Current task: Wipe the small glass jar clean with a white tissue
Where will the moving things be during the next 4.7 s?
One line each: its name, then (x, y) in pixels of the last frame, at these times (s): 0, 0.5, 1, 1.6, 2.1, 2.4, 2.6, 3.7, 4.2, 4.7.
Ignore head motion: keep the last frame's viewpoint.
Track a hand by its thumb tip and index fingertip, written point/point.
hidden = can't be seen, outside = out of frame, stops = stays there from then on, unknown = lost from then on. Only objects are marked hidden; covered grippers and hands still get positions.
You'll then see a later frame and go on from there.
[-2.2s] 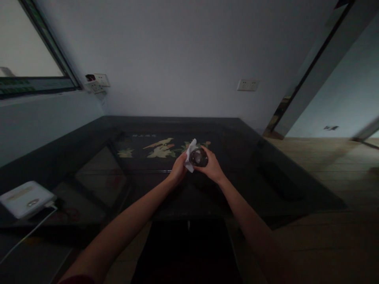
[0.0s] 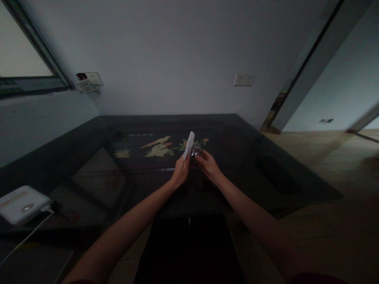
small glass jar: (197, 154) (202, 150) (199, 153) (204, 148) (194, 155) (199, 151) (201, 150) (195, 154) stops
white tissue: (189, 145) (191, 152) (188, 146) (191, 150) (190, 152) (190, 154) (189, 148) (186, 146) (194, 145) (194, 146)
right hand: (196, 156)/(195, 150) (201, 151)/(201, 146) (194, 158)/(198, 149) (200, 153)/(205, 144) (191, 162)/(197, 148) (194, 158)/(201, 146) (196, 155)/(202, 146) (191, 160)/(197, 148) stops

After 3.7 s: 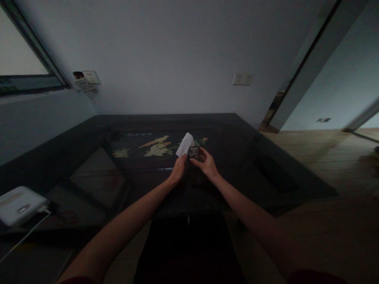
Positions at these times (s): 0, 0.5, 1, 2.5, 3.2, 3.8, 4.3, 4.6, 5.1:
small glass jar: (194, 153) (196, 152) (196, 153) (197, 155) (221, 145) (221, 152) stops
white tissue: (185, 145) (193, 144) (193, 145) (183, 144) (188, 154) (195, 162) (196, 163) (197, 164) (200, 165)
left hand: (187, 153)/(193, 154) (190, 155)/(192, 148) (190, 154)/(192, 146) (182, 149)/(187, 147) (185, 155)/(185, 150) (192, 161)/(190, 154) (193, 161)/(188, 150) (193, 163)/(188, 149) (196, 165)/(197, 160)
right hand: (190, 160)/(196, 148) (191, 158)/(195, 147) (190, 159)/(195, 147) (192, 163)/(195, 145) (216, 151)/(222, 135) (217, 156)/(220, 145) (216, 158)/(219, 145) stops

